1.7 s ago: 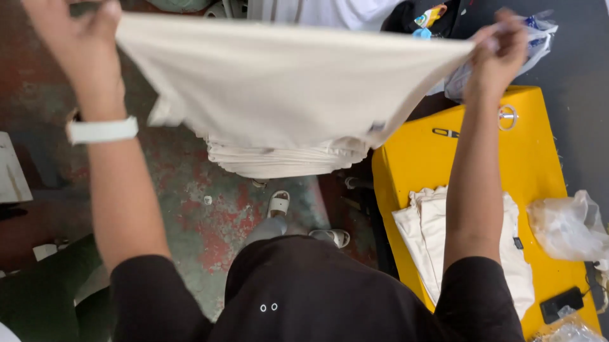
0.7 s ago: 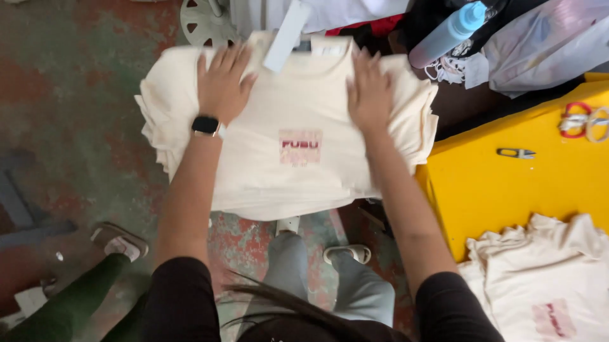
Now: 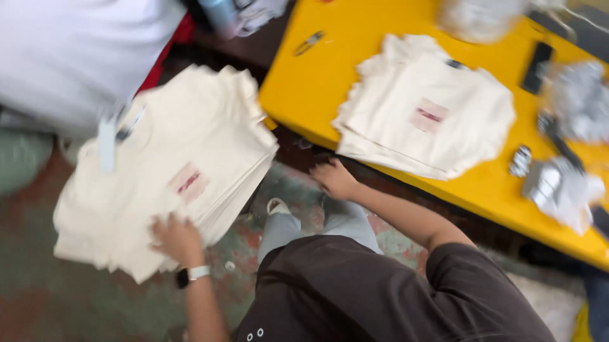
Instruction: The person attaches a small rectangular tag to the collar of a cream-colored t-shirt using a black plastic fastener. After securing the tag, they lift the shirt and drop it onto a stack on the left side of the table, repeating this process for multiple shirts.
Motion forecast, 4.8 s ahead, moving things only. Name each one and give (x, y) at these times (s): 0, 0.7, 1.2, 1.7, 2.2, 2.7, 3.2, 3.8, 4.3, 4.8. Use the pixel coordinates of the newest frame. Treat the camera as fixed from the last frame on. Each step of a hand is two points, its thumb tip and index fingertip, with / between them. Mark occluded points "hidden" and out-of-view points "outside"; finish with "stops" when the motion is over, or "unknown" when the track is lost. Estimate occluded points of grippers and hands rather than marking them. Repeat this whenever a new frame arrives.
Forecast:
cream FUBU t-shirt: (433, 109) (462, 62) (427, 125) (416, 118) stops
small barcode tag: hidden (535, 161) (535, 161) (535, 161) (489, 173) (525, 160) (508, 146) (493, 153) (468, 140) (481, 116)
long black and white tag: hidden (559, 191) (559, 191) (559, 191) (529, 194) (513, 180) (491, 164) (469, 161) (451, 156) (465, 128)
black plastic fastener: hidden hidden hidden hidden hidden hidden hidden (520, 153) (498, 130) (494, 113)
left hand: (199, 216)/(184, 209) outside (341, 134)/(345, 130) (482, 167)/(473, 173) (488, 172)/(481, 170) (526, 160)/(520, 158) (508, 145)/(501, 135) (491, 153)/(489, 150) (462, 138)/(460, 133) (479, 113)/(475, 112)
right hand: (317, 184)/(312, 176) (508, 128)/(517, 117) (492, 189)/(483, 175) (517, 162)/(513, 167) (540, 192)/(541, 197) (536, 167)/(547, 157) (562, 146)/(563, 147) (532, 161)/(533, 159) (550, 125)/(550, 124) (490, 115)/(494, 114)

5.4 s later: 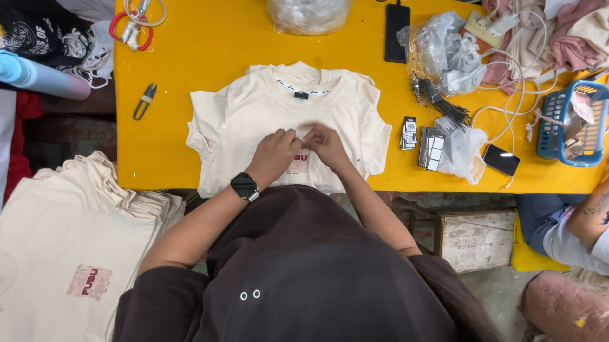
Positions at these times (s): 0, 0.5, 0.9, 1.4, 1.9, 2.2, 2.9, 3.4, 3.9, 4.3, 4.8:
small barcode tag: hidden hidden hidden (288, 108) (296, 107) (296, 110) (296, 117) (302, 112) stops
black plastic fastener: hidden hidden hidden (300, 114) (299, 111) (302, 108) (307, 103) stops
left hand: (298, 143)/(296, 144) (309, 133)/(314, 128) (300, 113)/(301, 111) (288, 107)/(283, 103) (296, 109)/(292, 106) (301, 123)/(302, 121) (295, 118)/(292, 113) (300, 97)/(302, 90) (299, 95)/(301, 97) (292, 94)/(298, 93) (319, 149)/(326, 145)
right hand: (304, 143)/(302, 127) (309, 128)/(303, 127) (307, 115)/(307, 115) (303, 117)/(303, 117) (303, 115)/(302, 114) (304, 124)/(300, 122) (312, 102)/(310, 92) (315, 103)/(316, 87) (310, 102)/(315, 88) (313, 104)/(317, 91) (310, 105)/(312, 90)

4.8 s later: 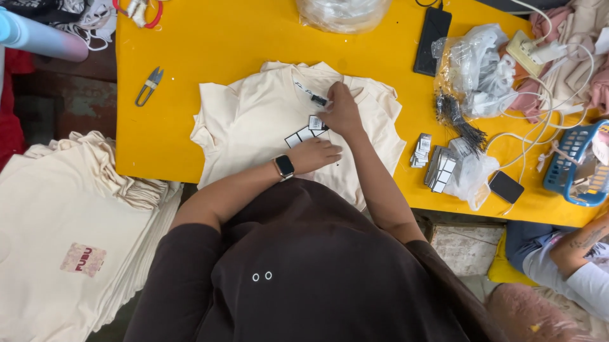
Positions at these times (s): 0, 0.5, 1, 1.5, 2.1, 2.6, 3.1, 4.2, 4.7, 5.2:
cream FUBU t-shirt: (297, 138) (297, 138) (297, 138) (297, 138) (297, 138) (299, 135) (301, 133) outside (58, 217) (58, 217)
cream FUBU t-shirt: hidden hidden hidden hidden hidden hidden hidden (306, 166) (306, 166) (318, 155)
pile of cream t-shirts: (309, 71) (309, 71) (309, 71) (309, 71) (309, 71) (309, 71) (309, 71) (309, 71) (309, 71) (279, 112)
black plastic fastener: (324, 107) (319, 102) (308, 95) (311, 102) (309, 107) (310, 108) (310, 108) hidden hidden hidden
left hand: (328, 158)/(336, 155) (333, 140)/(332, 142) (307, 101)/(308, 100) (305, 103)/(313, 106) (307, 107)/(309, 108) (233, 119)/(224, 123) (200, 178)/(194, 181) unknown
right hand: (326, 111)/(331, 97) (313, 101)/(319, 89) (312, 93)/(310, 90) (315, 100)/(311, 100) (315, 106)/(313, 110) (370, 133)/(374, 134) (388, 187)/(389, 190) outside (250, 218)/(247, 216) (326, 186)/(326, 178)

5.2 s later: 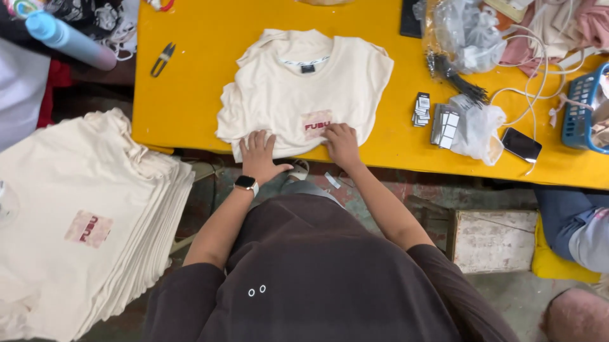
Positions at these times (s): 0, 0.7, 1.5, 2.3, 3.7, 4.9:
cream FUBU t-shirt: (309, 100) (300, 0) (287, 100) stops
pile of cream t-shirts: (276, 90) (322, 48) (273, 33) stops
small barcode tag: (422, 105) (424, 103) (426, 102) (403, 124) (400, 98) (411, 104)
long black and white tag: (447, 128) (447, 128) (447, 128) (446, 134) (380, 117) (393, 112)
left hand: (289, 166)/(273, 136) (211, 1)/outside (357, 140)/(355, 138) (398, 130)/(395, 129) (388, 108)/(388, 102) (394, 111)/(397, 107)
right hand: (323, 141)/(323, 133) (413, 50)/(413, 36) (414, 116)/(415, 119) (450, 133)/(453, 133) (472, 84)/(473, 80) (494, 79)/(491, 76)

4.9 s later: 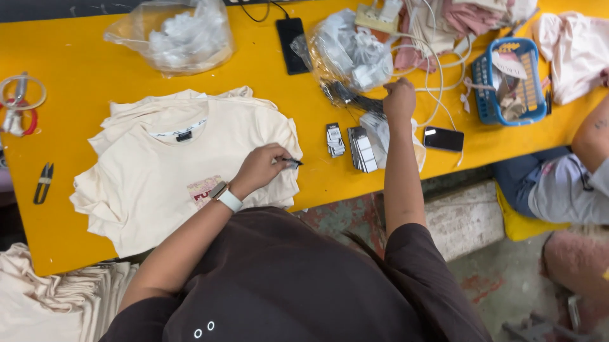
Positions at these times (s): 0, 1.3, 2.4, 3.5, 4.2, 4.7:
small barcode tag: (292, 162) (32, 243) outside (70, 183) (76, 153) (83, 153)
long black and white tag: (288, 165) (184, 205) (117, 196) (145, 183) (138, 178) (137, 178)
black plastic fastener: (383, 87) (218, 167) (185, 172) (204, 154) (195, 135) (198, 138)
left hand: (289, 164)/(291, 159) (211, 173)/(205, 164) (176, 181)/(169, 176) (186, 172)/(184, 168) (187, 160)/(181, 153) (191, 159)/(184, 152)
right hand: (388, 89)/(385, 87) (220, 168)/(224, 160) (194, 179)/(188, 162) (202, 141)/(204, 138) (201, 133)/(196, 130) (202, 136)/(201, 135)

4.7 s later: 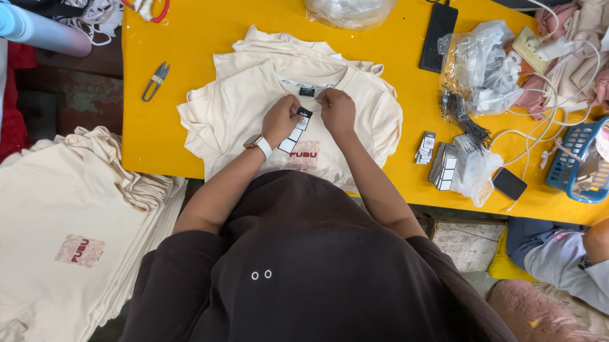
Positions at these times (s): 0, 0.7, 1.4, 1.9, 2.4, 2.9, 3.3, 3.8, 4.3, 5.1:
black plastic fastener: (315, 100) (314, 98) (313, 95) (315, 97) (316, 99) (317, 102) (299, 86) (302, 90) (302, 94) (304, 109)
left hand: (301, 118)/(298, 109) (300, 118)/(298, 109) (304, 96)/(306, 90) (313, 95)/(309, 97) (310, 95)/(308, 98) (323, 149)/(322, 150) (313, 120)/(315, 121) (299, 93)/(300, 90) (300, 93)/(302, 95) (202, 147)/(193, 154)
right hand: (320, 99)/(321, 99) (319, 97)/(319, 94) (321, 101)/(319, 90) (319, 99)/(319, 87) (318, 102)/(321, 95) (313, 101)/(317, 90) (296, 81)/(298, 79) (308, 87)/(306, 88) (304, 91)/(304, 94) (400, 133)/(402, 139)

